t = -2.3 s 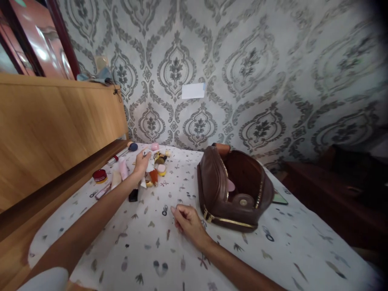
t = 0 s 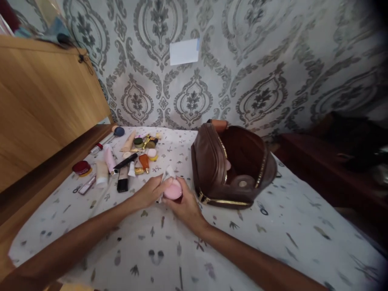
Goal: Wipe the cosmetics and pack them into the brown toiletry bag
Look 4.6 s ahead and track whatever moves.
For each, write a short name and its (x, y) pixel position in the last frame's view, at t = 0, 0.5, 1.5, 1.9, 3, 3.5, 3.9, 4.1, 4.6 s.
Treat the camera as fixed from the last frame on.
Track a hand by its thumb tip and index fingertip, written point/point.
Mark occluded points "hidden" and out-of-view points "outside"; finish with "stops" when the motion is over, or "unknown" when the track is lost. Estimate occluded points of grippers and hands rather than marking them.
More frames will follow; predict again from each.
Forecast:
white wet wipe: (164, 184) (173, 189) (161, 197) (160, 195) (159, 190) (157, 195) (154, 197) (159, 197) (163, 200)
pink cream jar: (173, 189) (180, 192) (173, 187) (174, 189) (174, 187) (173, 189) (175, 190) (210, 189) (246, 153)
left hand: (174, 179)/(167, 188) (171, 192)/(175, 178) (166, 178)/(172, 182) unknown
right hand: (164, 196)/(171, 177) (168, 198)/(170, 182) (165, 196)/(171, 178) (165, 197)/(173, 176) (165, 198)/(174, 177) (165, 203)/(174, 178) (165, 204)/(176, 176) (199, 201)/(203, 167) (239, 159)/(239, 143)

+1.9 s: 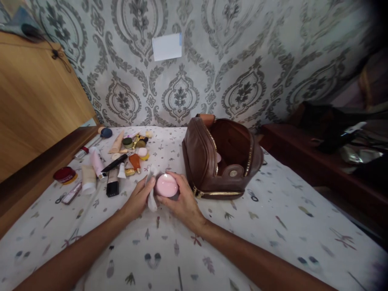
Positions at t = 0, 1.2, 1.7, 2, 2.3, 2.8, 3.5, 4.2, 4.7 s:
white wet wipe: (153, 194) (152, 189) (150, 194) (148, 198) (152, 197) (157, 199) (160, 201) stops
pink cream jar: (167, 186) (166, 185) (165, 186) (166, 187) (198, 180) (233, 142) (218, 154) (220, 162) (222, 169)
right hand: (159, 195)/(165, 173) (158, 196)/(166, 174) (158, 202)/(166, 175) (159, 202)/(168, 173) (192, 194)/(194, 159) (228, 149)/(227, 134) (220, 173)/(216, 168) (218, 168)/(217, 163) (235, 176)/(231, 181)

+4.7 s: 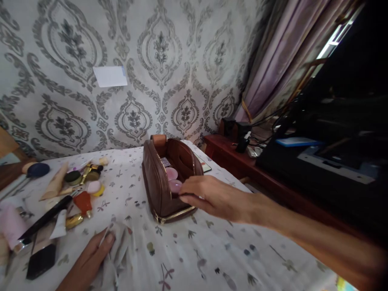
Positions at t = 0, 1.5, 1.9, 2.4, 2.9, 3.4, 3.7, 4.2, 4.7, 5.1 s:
white wet wipe: (119, 250) (51, 213) (45, 191) (39, 172) (35, 156) (93, 224) (137, 238) (116, 228) (112, 226) (110, 240)
cream jar with blue lid: (36, 170) (36, 170) (36, 170) (44, 162) (54, 153) (128, 232) (129, 233) (130, 235) (128, 229) (129, 235)
left hand: (112, 228)/(115, 234) (65, 192)/(70, 189) (29, 164)/(25, 160) (51, 168)/(49, 163) (56, 158)/(50, 149) (108, 223)/(111, 200) (130, 241)/(139, 215) (110, 229)/(121, 209) (108, 229)/(116, 208) (120, 243)/(123, 219)
right hand: (181, 198)/(181, 202) outside unknown

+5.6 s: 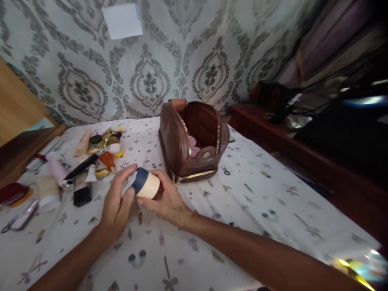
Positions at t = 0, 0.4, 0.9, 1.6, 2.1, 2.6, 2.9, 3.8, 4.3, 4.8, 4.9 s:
white wet wipe: (128, 185) (132, 180) (127, 191) (132, 192) (133, 187) (129, 208) (130, 213) (206, 181) hidden hidden hidden
cream jar with blue lid: (145, 184) (144, 186) (143, 186) (145, 177) (149, 187) (142, 185) (141, 186) (220, 107) (210, 133) (206, 145) (205, 146)
left hand: (132, 186)/(135, 167) (129, 179)/(141, 169) (119, 177)/(130, 159) (129, 175)/(136, 161) (138, 180)/(141, 171) (125, 173)/(143, 172) (135, 180)/(143, 173) (207, 180)/(201, 147) (204, 193)/(210, 164) (199, 194)/(208, 163) (198, 194)/(207, 164)
right hand: (138, 200)/(145, 176) (140, 200)/(144, 175) (137, 203)/(141, 174) (139, 192)/(145, 172) (137, 197)/(146, 173) (137, 200)/(147, 174) (137, 200)/(145, 172) (219, 112)/(226, 95) (205, 142)/(204, 125) (212, 150)/(208, 141) (213, 152)/(207, 142)

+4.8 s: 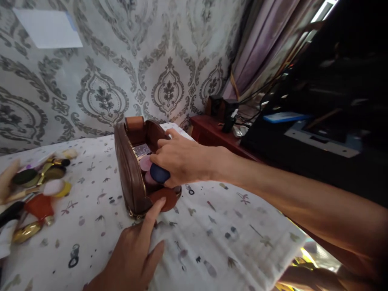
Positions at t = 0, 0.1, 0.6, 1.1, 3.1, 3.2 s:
cream jar with blue lid: (160, 172) (159, 174) (151, 179) (144, 176) (151, 180) (151, 180)
right hand: (165, 179)/(161, 167) (166, 181)/(161, 169) (155, 189)/(146, 173) (148, 192)/(145, 184) (162, 184)/(152, 180) (166, 180)/(153, 177)

